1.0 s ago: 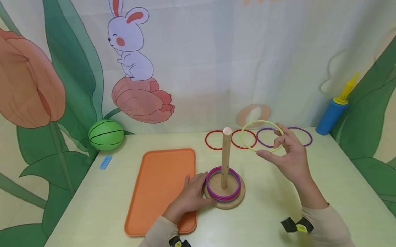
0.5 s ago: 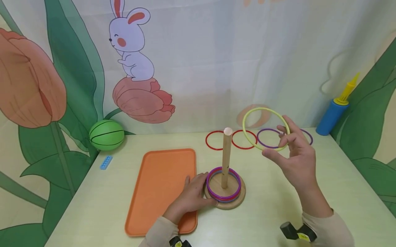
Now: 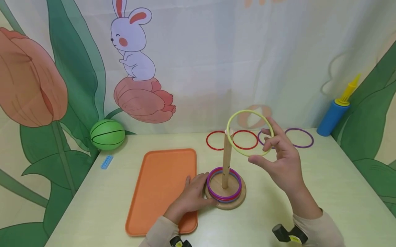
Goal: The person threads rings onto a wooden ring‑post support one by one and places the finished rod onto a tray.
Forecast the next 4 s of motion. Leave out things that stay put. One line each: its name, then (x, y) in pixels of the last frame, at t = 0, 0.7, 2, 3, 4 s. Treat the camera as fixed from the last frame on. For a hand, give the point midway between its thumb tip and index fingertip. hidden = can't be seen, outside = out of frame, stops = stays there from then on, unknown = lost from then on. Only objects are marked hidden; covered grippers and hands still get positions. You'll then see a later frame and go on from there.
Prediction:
yellow plastic ring: (251, 134) (235, 150) (223, 179) stops
right hand: (251, 152) (241, 167) (229, 189) (227, 186) (247, 151)

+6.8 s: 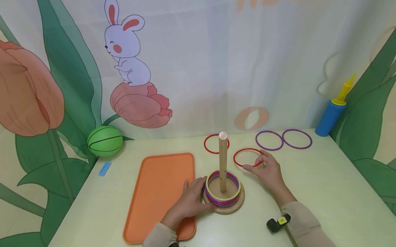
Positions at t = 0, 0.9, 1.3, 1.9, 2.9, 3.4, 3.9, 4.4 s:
red plastic ring: (249, 158) (252, 152) (254, 144) (256, 135) (248, 133) (237, 140) (231, 156) (226, 169)
right hand: (247, 163) (251, 156) (255, 149) (258, 143) (254, 146) (245, 157) (241, 171) (234, 181)

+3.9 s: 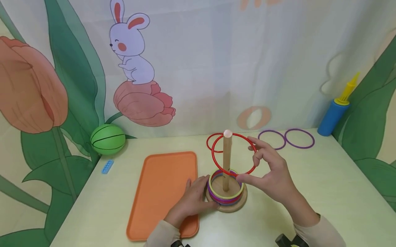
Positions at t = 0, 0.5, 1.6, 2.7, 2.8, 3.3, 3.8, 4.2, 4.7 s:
red plastic ring: (235, 154) (229, 167) (226, 180) stops
right hand: (245, 169) (238, 180) (232, 188) (228, 188) (227, 187) (242, 166) (263, 152) stops

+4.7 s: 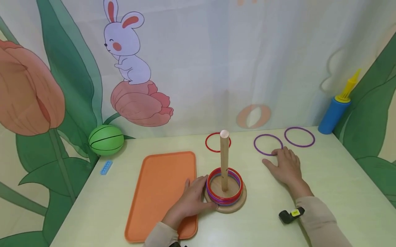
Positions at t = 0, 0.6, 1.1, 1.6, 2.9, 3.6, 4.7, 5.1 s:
purple plastic ring: (269, 145) (267, 153) (265, 153) (269, 150) (268, 145) (269, 135) (265, 128) (262, 129)
right hand: (262, 154) (263, 162) (262, 162) (264, 158) (264, 151) (265, 144) stops

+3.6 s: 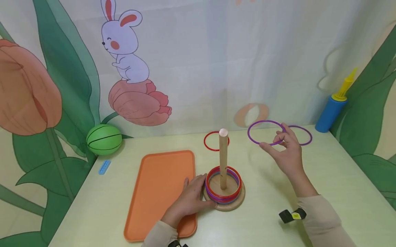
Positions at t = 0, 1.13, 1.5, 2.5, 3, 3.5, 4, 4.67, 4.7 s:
purple plastic ring: (267, 133) (263, 126) (261, 127) (233, 142) (230, 152) (233, 160) (230, 162) (225, 170) (225, 170)
right hand: (263, 143) (264, 142) (262, 144) (238, 161) (238, 171) (240, 178) (236, 180) (232, 185) (232, 185)

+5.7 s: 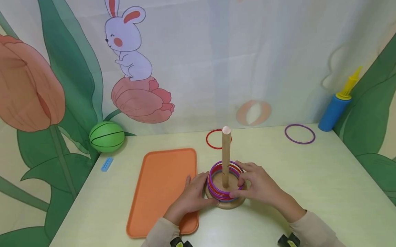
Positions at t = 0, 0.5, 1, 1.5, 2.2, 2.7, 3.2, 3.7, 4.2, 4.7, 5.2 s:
purple plastic ring: (300, 134) (300, 134) (300, 134) (300, 134) (295, 144) (294, 144) (295, 143) (293, 142) (294, 126) (287, 119) (277, 120)
right hand: (233, 188) (232, 187) (231, 175) (274, 150) (282, 150) (285, 150) (285, 149) (282, 146) (284, 134) (279, 133) (272, 138)

